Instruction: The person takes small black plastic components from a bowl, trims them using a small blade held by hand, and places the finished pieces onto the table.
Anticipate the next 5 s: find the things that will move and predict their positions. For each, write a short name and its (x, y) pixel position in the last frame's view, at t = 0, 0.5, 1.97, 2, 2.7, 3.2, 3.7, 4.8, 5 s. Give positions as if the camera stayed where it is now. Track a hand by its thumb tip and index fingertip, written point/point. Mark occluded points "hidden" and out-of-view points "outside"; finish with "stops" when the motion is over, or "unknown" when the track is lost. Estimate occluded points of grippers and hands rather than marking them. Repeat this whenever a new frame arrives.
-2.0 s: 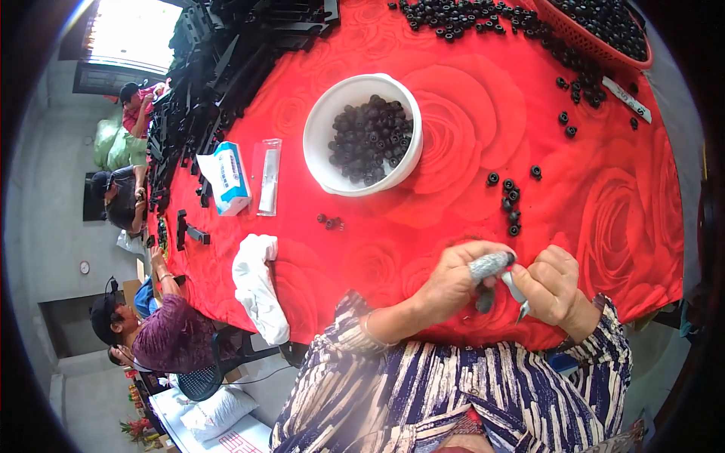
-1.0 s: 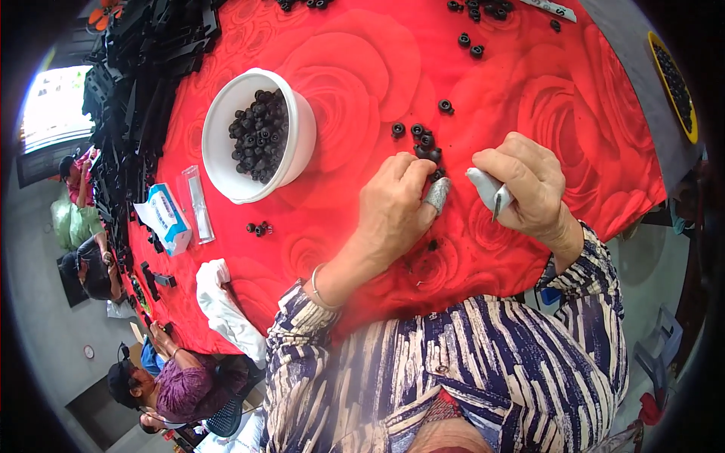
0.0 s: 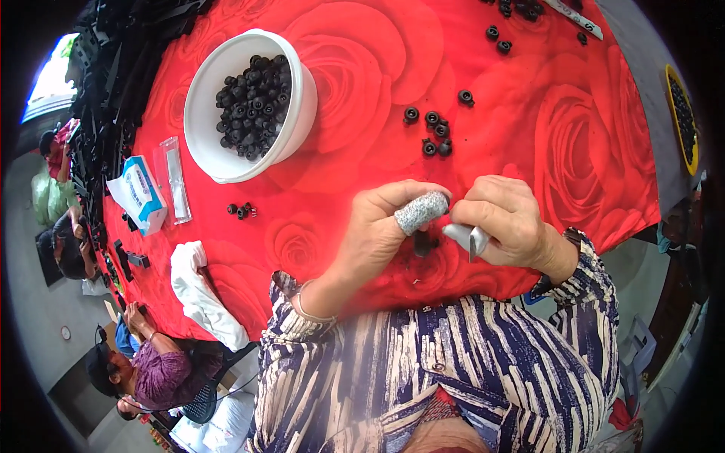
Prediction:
small metal trimming blade: (473, 243) (476, 222) (457, 201) (457, 201) (454, 205) (456, 213) (462, 234) (482, 256) (497, 253)
small black plastic component: (446, 199) (452, 218) (447, 214) (447, 215) (447, 215) (451, 221) (456, 239) (443, 213) (439, 204)
left hand: (434, 206)/(443, 194) (430, 218)/(439, 210) (439, 228)/(449, 208) (441, 229)/(451, 208) (439, 227)/(451, 208) (438, 229)/(456, 213) (438, 236)/(458, 230) (430, 212)/(450, 203) (421, 206)/(438, 195)
right hand: (451, 228)/(456, 211) (456, 235)/(446, 206) (464, 208)/(462, 185) (464, 207)/(463, 184) (465, 208)/(460, 187) (460, 217)/(459, 194) (466, 238)/(465, 220) (455, 232)/(449, 204) (465, 228)/(469, 213)

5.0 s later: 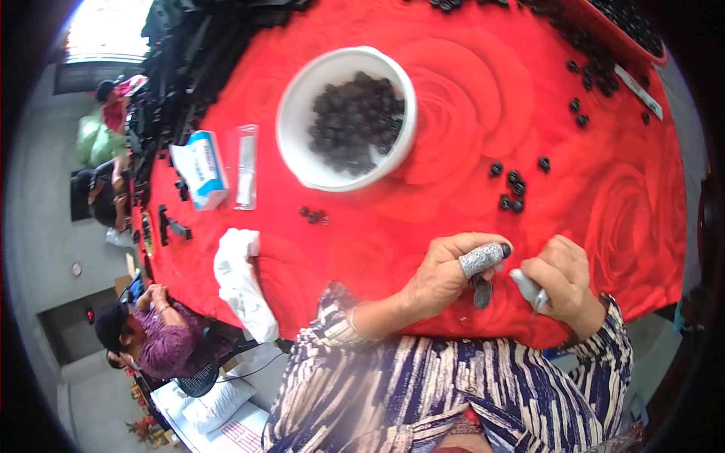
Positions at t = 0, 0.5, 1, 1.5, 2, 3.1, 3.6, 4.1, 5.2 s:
small metal trimming blade: (540, 301) (542, 281) (538, 285) (527, 278) (530, 292) (522, 263) (515, 256) (513, 262) (532, 292)
small black plastic component: (505, 203) (505, 203) (504, 196) (508, 262) stops
left hand: (489, 248)/(503, 240) (369, 152)/(363, 129) (485, 203)/(504, 185) (491, 262)/(506, 250) (494, 271)/(503, 262) (494, 272)/(508, 258) (493, 268)/(509, 254) (494, 270)/(510, 259) (493, 262)/(509, 260)
right hand: (517, 274)/(525, 261) (525, 252)/(535, 241) (523, 258)/(535, 246) (509, 272)/(511, 242) (515, 277)/(509, 256) (522, 272)/(523, 245) (523, 261)/(522, 239) (517, 267)/(519, 246) (510, 278)/(511, 253)

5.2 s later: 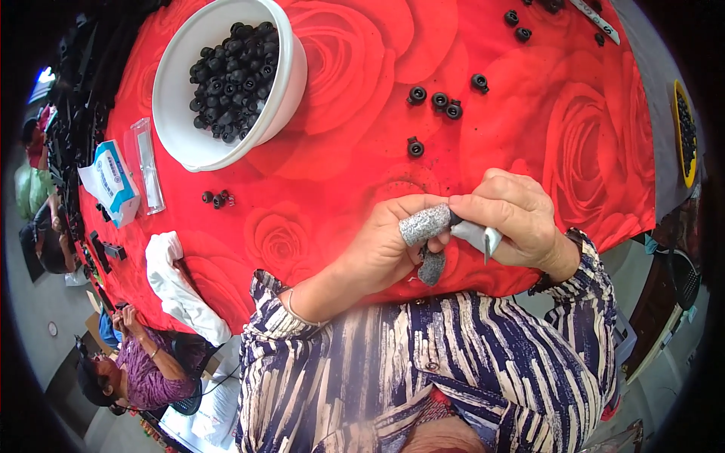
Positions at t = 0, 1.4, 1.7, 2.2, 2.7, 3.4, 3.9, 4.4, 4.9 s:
small metal trimming blade: (488, 245) (486, 229) (493, 225) (478, 224) (487, 245) (495, 261) (499, 273) (469, 199) (462, 204)
small black plastic component: (416, 148) (417, 150) (437, 162) (455, 214) (455, 219) (456, 221) (455, 222) (451, 217) (452, 215)
left hand: (434, 214)/(453, 208) (404, 158)/(412, 134) (422, 175)/(429, 151) (434, 219)/(447, 199) (442, 225)/(451, 210) (443, 229)/(457, 210) stops
right hand: (458, 230)/(455, 201) (468, 206)/(475, 186) (467, 207)/(475, 183) (456, 227)/(447, 199) (459, 229)/(453, 202) (460, 236)/(463, 211) (468, 240)/(471, 220) (471, 209)/(467, 181) (467, 211)/(463, 184)

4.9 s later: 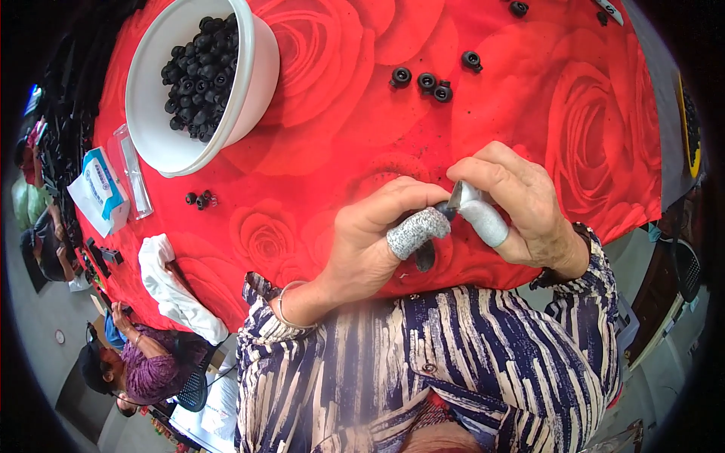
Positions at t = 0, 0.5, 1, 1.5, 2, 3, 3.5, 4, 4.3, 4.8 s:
small metal trimming blade: (457, 196) (455, 200) (474, 203) (474, 245) (486, 216) (493, 204) (475, 215) (481, 254) (492, 251) (461, 183)
small black plastic component: (445, 210) (445, 211) (433, 196) (441, 205) (218, 118) hidden hidden hidden hidden hidden
small black plastic component: (401, 76) (401, 76) (401, 76) (401, 76) (401, 76) (425, 164) (448, 197) (447, 215) (449, 210) (442, 205)
left hand: (437, 226)/(449, 197) (439, 227)/(449, 199) (420, 206)/(435, 181) (429, 210)/(446, 192) (225, 149)/(204, 113) (412, 167)/(429, 146) (428, 204)/(443, 182) (436, 219)/(451, 204) (434, 217)/(455, 206) (432, 217)/(446, 191)
right hand: (463, 203)/(457, 174) (461, 204)/(459, 177) (469, 224)/(463, 188) (452, 223)/(444, 194) (458, 198)/(472, 186) (460, 196)/(468, 171) (459, 208)/(447, 180) (461, 230)/(449, 201) (458, 229)/(461, 202) (471, 197)/(459, 157)

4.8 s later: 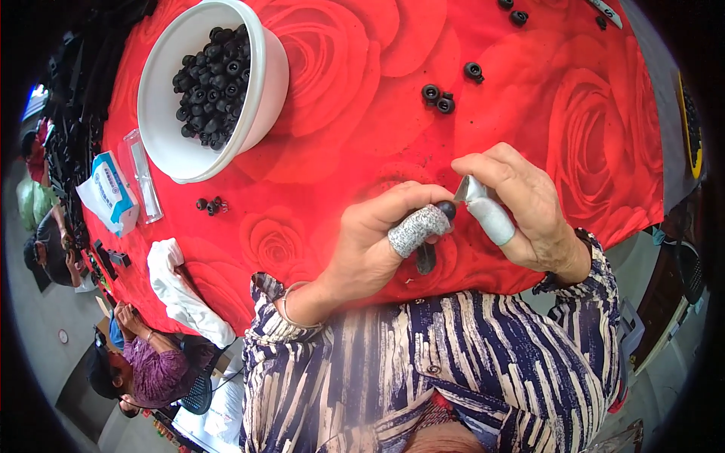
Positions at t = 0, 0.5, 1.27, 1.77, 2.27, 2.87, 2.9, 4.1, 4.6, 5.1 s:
small metal trimming blade: (463, 189) (456, 197) (453, 227) (477, 229) (497, 257) (484, 223) (482, 224) (480, 224) (482, 240) (475, 219)
small black plastic component: (445, 211) (447, 210) (440, 209) (461, 210) (454, 206) hidden hidden hidden hidden hidden
small black plastic component: (445, 104) (445, 104) (445, 104) (445, 104) (445, 104) (445, 104) (445, 104) (407, 129) (449, 200) (443, 223)
left hand: (436, 222)/(450, 197) (438, 222)/(450, 192) (421, 216)/(443, 194) (436, 212)/(457, 201) (437, 211)/(456, 199) (322, 124)/(313, 95) (355, 121)/(351, 91) (406, 139)/(403, 117) (433, 208)/(444, 181) (437, 220)/(438, 169)
right hand: (473, 202)/(461, 164) (468, 207)/(461, 173) (465, 225)/(452, 194) (462, 224)/(454, 193) (464, 224)/(468, 209) (465, 198)/(477, 185) (463, 200)/(474, 186) (462, 205)/(474, 187) (459, 217)/(464, 197) (450, 229)/(438, 204)

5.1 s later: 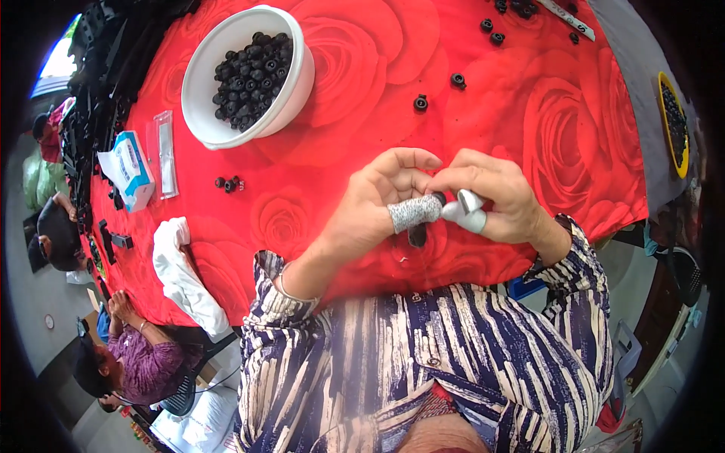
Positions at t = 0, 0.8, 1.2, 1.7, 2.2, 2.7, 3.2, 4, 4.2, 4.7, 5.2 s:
small metal trimming blade: (466, 203) (463, 229) (470, 248) (454, 187) (439, 196) (439, 199) (458, 216) (451, 186) (443, 193) (442, 199) (442, 200)
small black plastic component: (437, 200) (418, 205) (427, 211) (427, 204) (427, 205) (428, 205) (426, 200) (432, 204) (435, 206) stops
left hand: (433, 202)/(434, 163) (410, 204)/(427, 195) (418, 217)/(436, 205) (419, 214)/(434, 196) (422, 217)/(435, 197) (421, 217)/(433, 198) (410, 208)/(427, 192) (421, 212)/(435, 193) stops
right hand: (444, 214)/(433, 188) (431, 216)/(421, 193) (433, 229)/(430, 203) (456, 208)/(441, 174) (447, 205)/(436, 180) (446, 210)/(438, 186) (442, 223)/(434, 187) (453, 203)/(445, 172) (452, 203)/(442, 177) (452, 207)/(441, 182) (451, 207)/(442, 186)

